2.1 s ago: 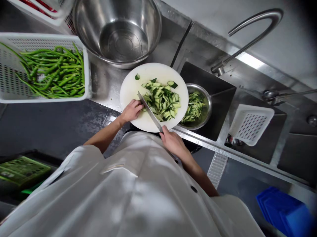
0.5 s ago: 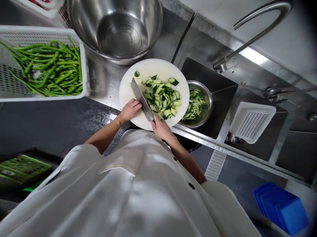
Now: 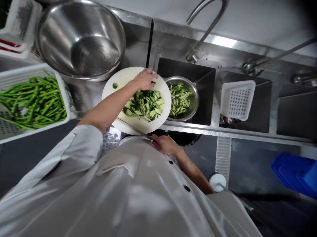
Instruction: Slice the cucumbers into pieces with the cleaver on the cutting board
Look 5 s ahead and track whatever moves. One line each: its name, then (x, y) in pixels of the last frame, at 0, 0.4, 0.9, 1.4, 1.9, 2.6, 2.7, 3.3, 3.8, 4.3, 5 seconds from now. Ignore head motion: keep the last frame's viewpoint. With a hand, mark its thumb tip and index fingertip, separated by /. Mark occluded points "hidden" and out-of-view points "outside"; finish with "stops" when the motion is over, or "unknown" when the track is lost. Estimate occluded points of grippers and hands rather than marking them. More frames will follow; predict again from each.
steel cleaver with black handle: (134, 128) (140, 115) (136, 116) (135, 114) (131, 113) (127, 110) (131, 112) (133, 114) (126, 107) (137, 110) (168, 128)
cucumber chunk: (153, 83) (139, 65) (123, 116) (124, 112) (125, 111) (124, 110) (124, 110) (124, 112) (125, 112) hidden hidden
left hand: (152, 85)/(152, 80) (141, 71)/(138, 67) (127, 119)/(126, 115) (126, 115)/(128, 113) (126, 113)/(127, 112) (124, 113)/(126, 113) (124, 114)/(127, 113) (124, 114)/(128, 114) (125, 114)/(128, 115) (142, 129)/(147, 118) (128, 100)/(126, 86)
right hand: (153, 143)/(152, 141) (153, 131)/(152, 129) (150, 133)/(150, 129) (148, 132)/(149, 127) (146, 132)/(146, 128) (143, 129)/(143, 125) (145, 131)/(145, 127) (147, 133)/(148, 129) (139, 126)/(139, 121) (157, 128)/(161, 125) (183, 148)/(179, 143)

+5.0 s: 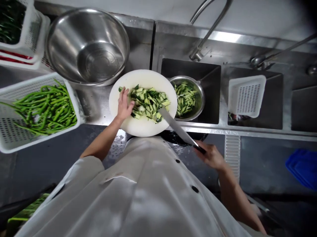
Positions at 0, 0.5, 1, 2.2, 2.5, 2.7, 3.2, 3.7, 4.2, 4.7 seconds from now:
steel cleaver with black handle: (176, 128) (156, 118) (195, 102) (174, 102) (196, 102) (172, 100) (151, 96) stops
small steel bowl of cucumber slices: (186, 98) (186, 98) (186, 98) (186, 98) (186, 98) (186, 98) (186, 98) (186, 98) (190, 95) (220, 85)
pile of cucumber slices: (149, 103) (158, 101) (192, 92) (185, 97) (185, 97) (185, 97) (185, 97) (185, 97) (191, 95) (220, 84)
small dark cucumber end: (120, 89) (120, 89) (120, 89) (120, 89) (123, 88) (127, 92) (173, 138) hidden hidden hidden
left hand: (136, 102)/(133, 89) (155, 92)/(156, 85) (198, 78)/(192, 83) (117, 93)/(117, 90) (124, 92)/(127, 90) (130, 94)/(132, 86) (168, 138)/(180, 135) (183, 88)/(184, 87) (186, 77)/(176, 77) (206, 60)/(194, 63)
right hand: (193, 148)/(188, 143) (179, 131)/(177, 130) (212, 116)/(208, 117) (176, 118)/(179, 121) (192, 116)/(192, 120) (171, 122)/(173, 117) (175, 131)/(171, 131) (206, 112)/(206, 112) (207, 105)/(209, 106) (252, 94)/(249, 97)

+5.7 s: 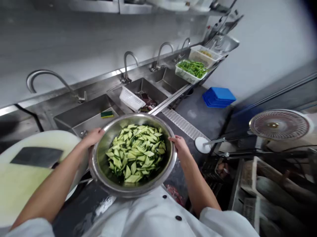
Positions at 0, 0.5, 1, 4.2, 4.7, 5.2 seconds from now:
small steel bowl of cucumber slices: (134, 155) (171, 119) (176, 95) (164, 93) stops
small white perforated basket: (132, 99) (132, 99) (133, 99) hidden hidden (94, 137)
pile of cucumber slices: (136, 153) (169, 119) (174, 98) (165, 93) stops
left hand: (104, 130)/(103, 135) (153, 101)/(151, 100) (134, 105)/(135, 105) unknown
right hand: (168, 138)/(169, 138) (194, 119)/(194, 119) (190, 101)/(191, 101) unknown

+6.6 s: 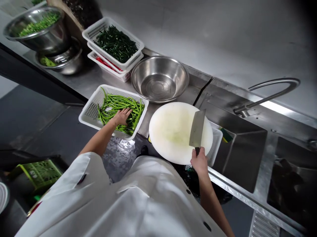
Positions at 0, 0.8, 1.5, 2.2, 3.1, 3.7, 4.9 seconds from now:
steel cleaver with black handle: (197, 130) (197, 130) (197, 128) (193, 148) (190, 148) (187, 147) (182, 144)
long green chili pepper: hidden (111, 85) (159, 121) (171, 126) (170, 129) (165, 128) (169, 132)
left hand: (126, 124)/(131, 110) (116, 92)/(115, 91) (165, 127)/(169, 127) (178, 136)/(178, 137) (173, 139)/(175, 139) (168, 137)/(172, 139) (167, 133)/(169, 134)
right hand: (193, 150)/(195, 148) (191, 150)/(194, 148) (195, 151)/(196, 145) (198, 174)/(196, 170) (200, 176)/(198, 172) (196, 176)/(195, 174) (190, 171)/(190, 168)

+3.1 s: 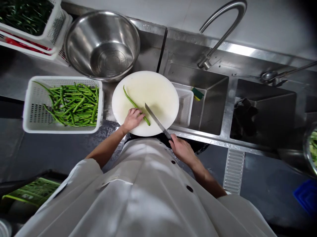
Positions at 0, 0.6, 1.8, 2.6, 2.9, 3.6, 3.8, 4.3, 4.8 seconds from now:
steel cleaver with black handle: (157, 120) (153, 120) (147, 119) (139, 113) (139, 115) (137, 113) (137, 114) (135, 111) (143, 121)
long green chili pepper: (136, 107) (131, 108) (136, 112) (132, 108) (133, 111) (134, 113) (134, 113) (131, 113) (141, 115)
left hand: (142, 116)/(145, 116) (137, 117)/(142, 117) (134, 113)/(137, 113) (131, 111)/(135, 112) (127, 107)/(130, 108) (131, 112)/(135, 113) (130, 111)/(134, 112) (127, 109)/(131, 110) (130, 115)/(134, 116)
right hand: (170, 141)/(169, 138) (166, 142)/(166, 141) (159, 140)/(160, 138) (149, 132)/(150, 128) (151, 134)/(151, 131) (148, 134)/(149, 130) (148, 132)/(149, 128) (145, 129)/(147, 123) (158, 140)/(158, 138)

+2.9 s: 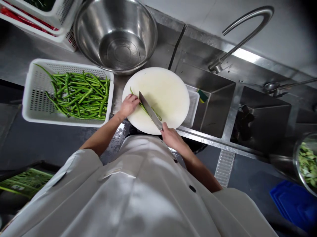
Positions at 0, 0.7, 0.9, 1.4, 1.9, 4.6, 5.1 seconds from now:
steel cleaver with black handle: (151, 111) (149, 109) (149, 110) (147, 107) (154, 118) (172, 114) (172, 115)
long green chili pepper: (142, 107) (144, 108) (144, 109) (140, 108) (151, 112) hidden hidden
left hand: (137, 102)/(140, 103) (141, 108)/(145, 108) (140, 107)/(144, 108) (137, 104)/(140, 105) (140, 110)/(143, 111) (111, 97)/(99, 105) unknown
right hand: (162, 132)/(162, 128) (160, 131)/(160, 128) (160, 129)/(160, 125) (155, 127)/(157, 121) (169, 139)/(169, 136) (175, 132)/(178, 133) (175, 133)/(177, 133)

